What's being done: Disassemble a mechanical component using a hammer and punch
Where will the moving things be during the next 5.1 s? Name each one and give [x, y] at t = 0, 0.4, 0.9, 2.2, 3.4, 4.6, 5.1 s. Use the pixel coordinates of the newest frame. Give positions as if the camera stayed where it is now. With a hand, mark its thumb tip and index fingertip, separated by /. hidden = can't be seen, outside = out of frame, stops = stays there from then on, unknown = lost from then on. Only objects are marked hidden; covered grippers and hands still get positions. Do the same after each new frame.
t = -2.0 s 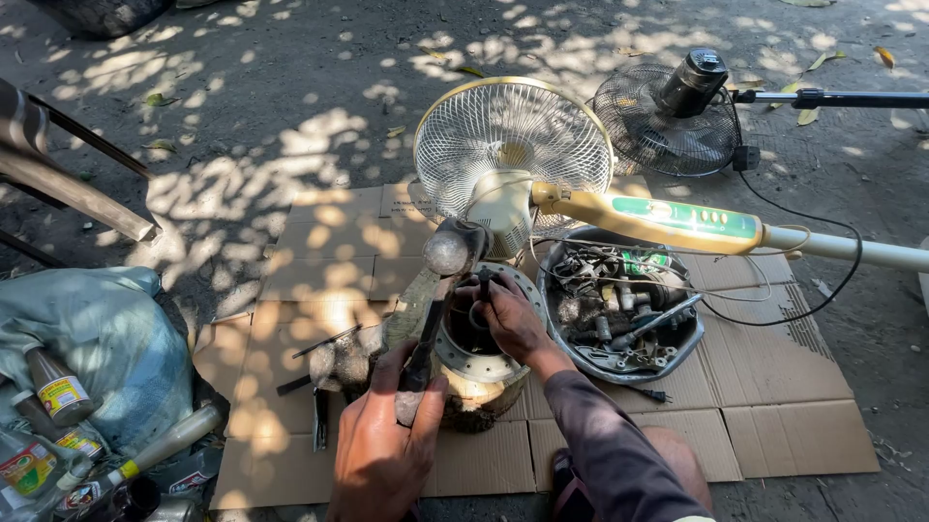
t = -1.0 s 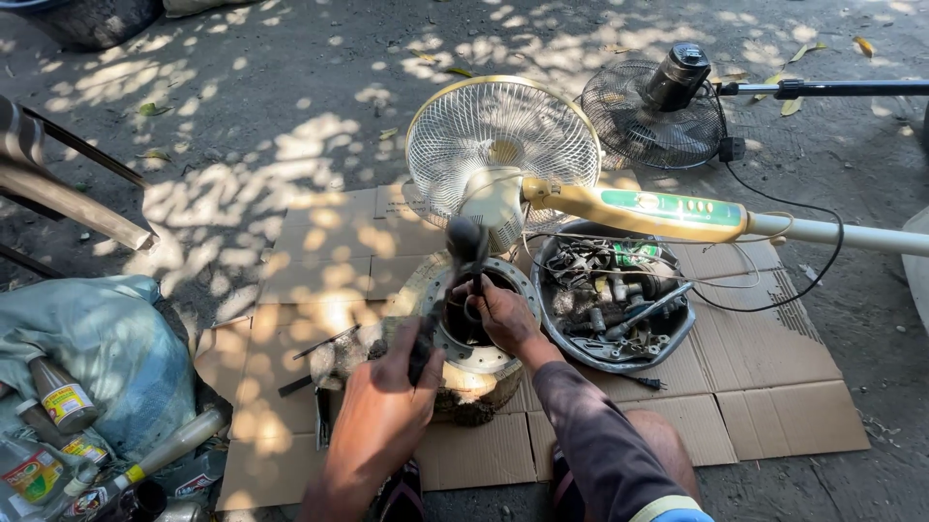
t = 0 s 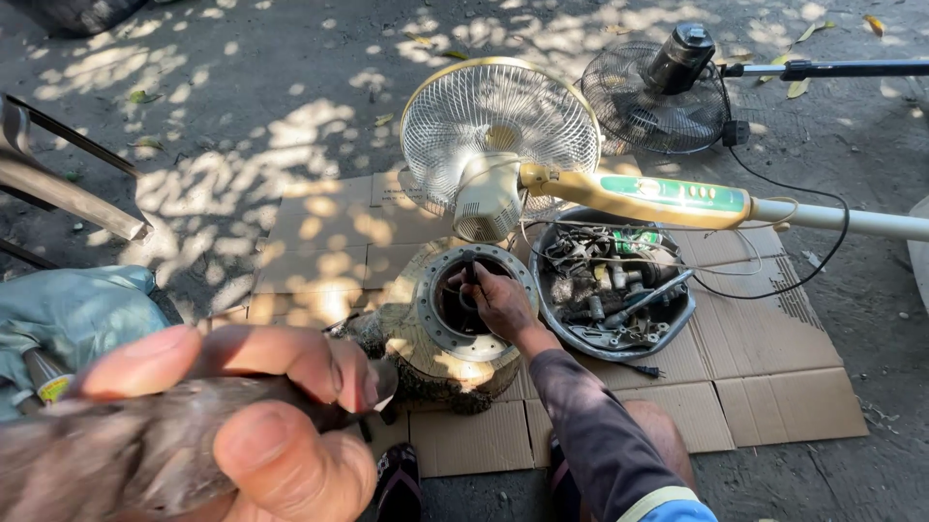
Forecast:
ball-peen hammer: [189, 435] [434, 306] [431, 299] [437, 322] [429, 321] [428, 326] [416, 340]
dark steel punch: [470, 273] [470, 274] [464, 271] hidden [465, 345] [476, 260] [481, 273]
round metal wheel hub: [476, 300] [476, 300] [476, 300] [492, 284] [476, 290] [476, 303] [476, 303]
left hand: [254, 403]/[163, 347] [434, 371]/[419, 340] [433, 360]/[420, 339] [460, 361]/[444, 339] [452, 369]/[422, 356] [440, 372]/[421, 358] [427, 380]/[415, 376]
right hand: [466, 284]/[457, 280] [470, 292]/[472, 284] [463, 298]/[452, 285] [508, 302]/[513, 285] [474, 351]/[476, 328] [461, 268]/[459, 265] [474, 290]/[467, 289]

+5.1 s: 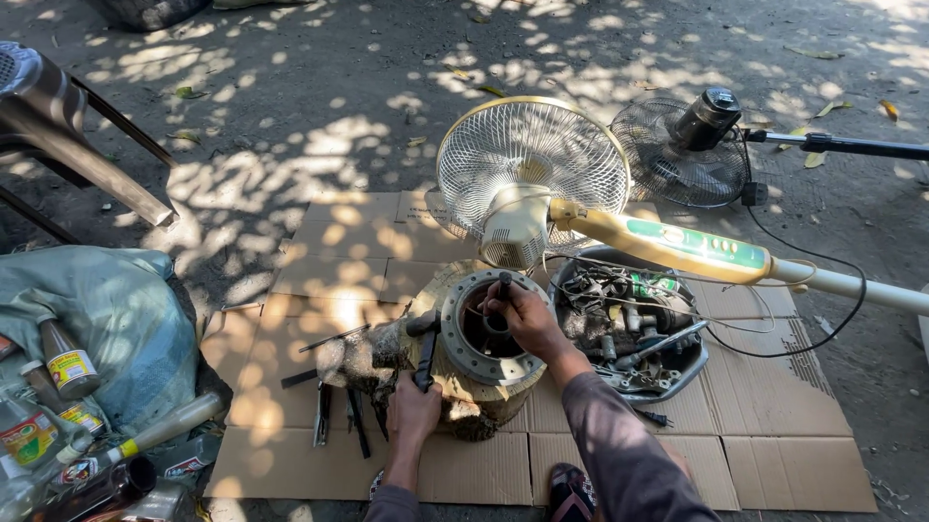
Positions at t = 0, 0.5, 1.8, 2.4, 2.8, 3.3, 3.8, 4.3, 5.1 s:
ball-peen hammer: [427, 348] [378, 348] [462, 345] [442, 352] [470, 334] [458, 327] [328, 432] [415, 338] [405, 354]
dark steel punch: [504, 289] [488, 302] [503, 305] [489, 303] [489, 305] [484, 300] [475, 301] [472, 303] [531, 271]
left hand: [434, 389]/[422, 384] [398, 365]/[396, 364] [466, 402]/[457, 374] [453, 414]/[454, 387] [455, 384]/[451, 372] [463, 376]/[460, 371] [332, 480]/[388, 407] [430, 388]/[433, 397] [422, 402]/[424, 402]
right hand: [495, 304]/[488, 302] [497, 320]/[488, 320] [493, 312]/[484, 309] [487, 317]/[476, 295] [484, 318]/[477, 300] [479, 307]/[481, 299] [475, 305]/[478, 296] [473, 309]/[471, 295] [512, 282]/[499, 288]

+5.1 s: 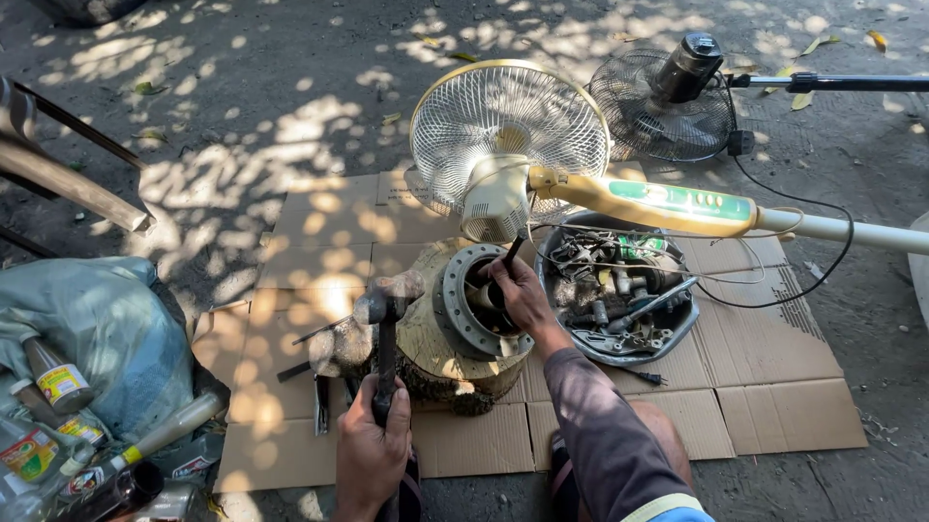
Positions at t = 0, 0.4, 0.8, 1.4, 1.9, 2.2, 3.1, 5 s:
ball-peen hammer: [386, 348] [405, 349] [397, 347] [410, 356] [444, 362] [425, 384] [415, 381] [373, 459]
dark steel punch: [511, 254] [489, 273] [470, 295] [487, 294] hidden hidden [476, 311] [468, 312]
round metal wheel hub: [488, 300] [482, 302] [476, 315] [483, 319] [470, 321] [473, 322] [481, 316] [483, 317]
left hand: [407, 394]/[409, 394] [418, 398]/[422, 392] [411, 395]/[413, 391] [422, 400]/[426, 398] [441, 413]/[437, 396] [429, 433]/[428, 419] [429, 424]/[431, 418] [348, 521]/outside
right hand: [493, 267]/[481, 273] [475, 285]/[470, 294] [462, 310]/[463, 310] [474, 303]/[476, 318] [450, 328]/[441, 322] [453, 325]/[446, 326] [454, 307]/[457, 314] [461, 325]/[466, 304]

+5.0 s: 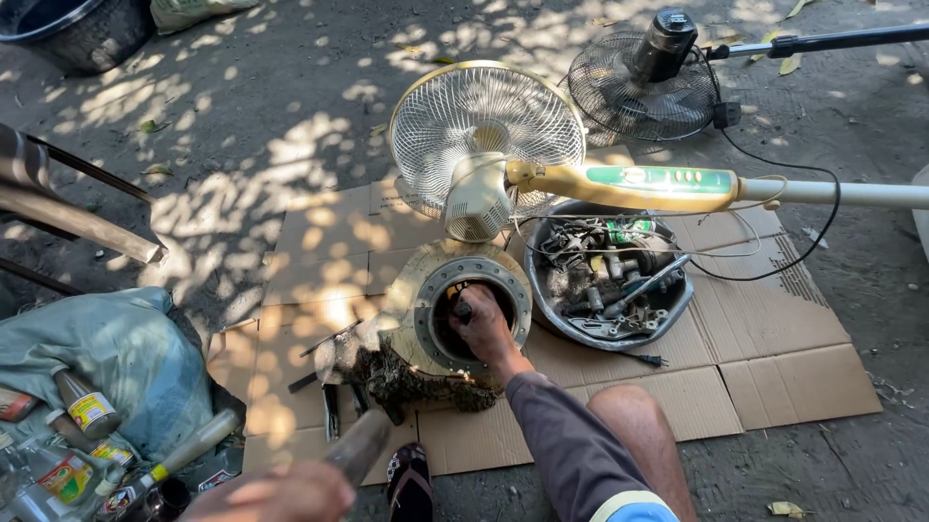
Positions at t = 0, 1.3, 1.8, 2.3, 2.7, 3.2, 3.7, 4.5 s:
ball-peen hammer: [356, 449] hidden [293, 358] [407, 337] [388, 353] [417, 366] [374, 384] [421, 332]
left hand: [332, 507]/outside [349, 459]/[348, 471] [344, 426]/[355, 421] [411, 385]/[394, 375] [409, 394]/[418, 398] [434, 402]/[437, 408] [400, 457]/[409, 433] [430, 382]/[431, 376]

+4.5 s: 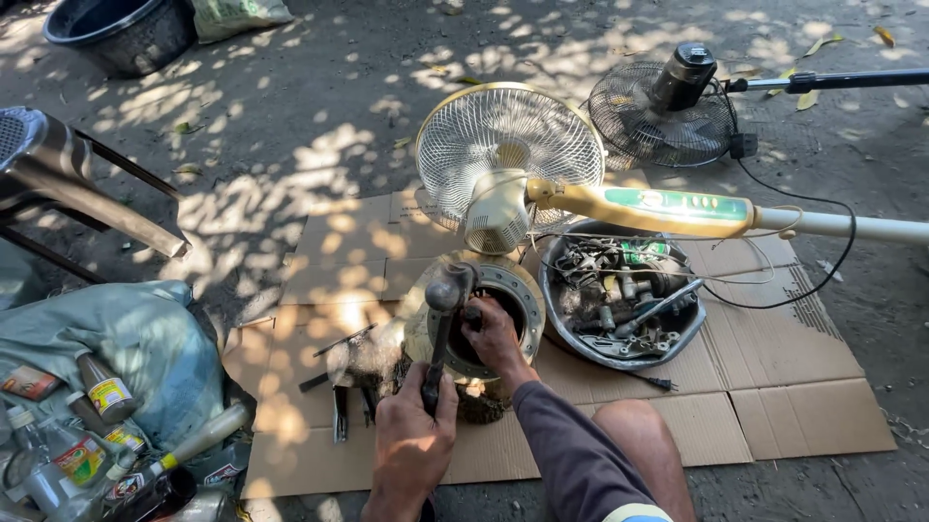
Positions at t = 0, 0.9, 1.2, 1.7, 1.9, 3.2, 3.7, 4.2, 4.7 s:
ball-peen hammer: [440, 336] [449, 351] [440, 354] [422, 366] [360, 430] [429, 358] [474, 363] [346, 440] [413, 337]
dark steel punch: [472, 315] [477, 320] [477, 320] [481, 315] [481, 314] [493, 312] [486, 313] [479, 314] [482, 320]
left hand: [447, 385]/[448, 381] [443, 391]/[444, 396] [451, 395]/[452, 402] [438, 412]/[448, 411] [302, 503]/outside [442, 401]/[448, 412] [473, 409]/[473, 409] [215, 464]/[199, 487] [426, 385]/[429, 402]
right hand: [467, 330]/[464, 312] [464, 327]/[463, 311] [466, 327]/[461, 302] [467, 329]/[470, 325] [470, 328]/[474, 323] [467, 338]/[479, 293] [493, 323]/[478, 311] [475, 334]/[473, 310] [478, 337]/[479, 309]

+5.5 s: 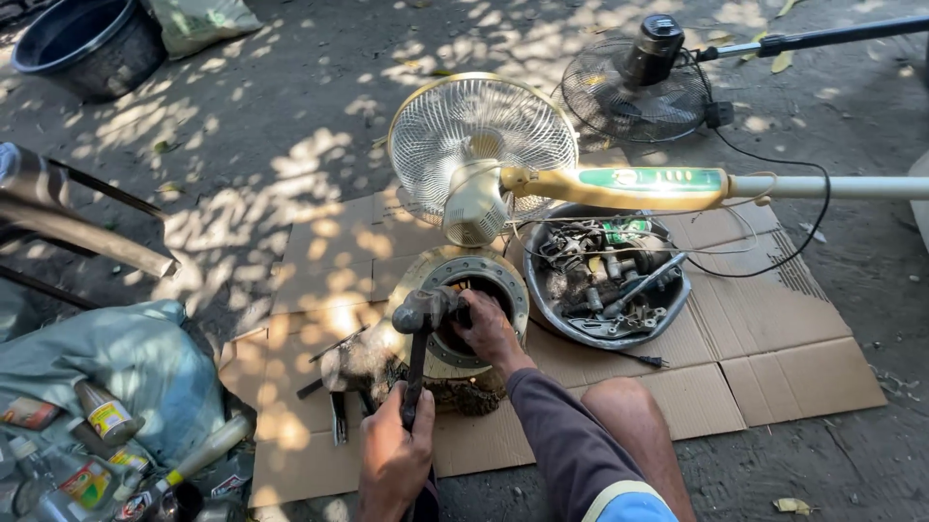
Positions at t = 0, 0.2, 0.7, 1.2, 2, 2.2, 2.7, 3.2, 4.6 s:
ball-peen hammer: [418, 352] [397, 353] [408, 363] [408, 367] [407, 376] [405, 379] [405, 384] [407, 382] [413, 384]
left hand: [428, 399]/[424, 392] [412, 398]/[418, 406] [424, 398]/[431, 413] [426, 400]/[432, 413] [423, 409]/[432, 422] [421, 411]/[432, 421] [422, 413]/[431, 422] [425, 411]/[436, 424] [430, 410]/[440, 424]
right hand: [457, 327]/[454, 300] [460, 330]/[457, 301] [460, 329]/[459, 309] [462, 331]/[462, 311] stops

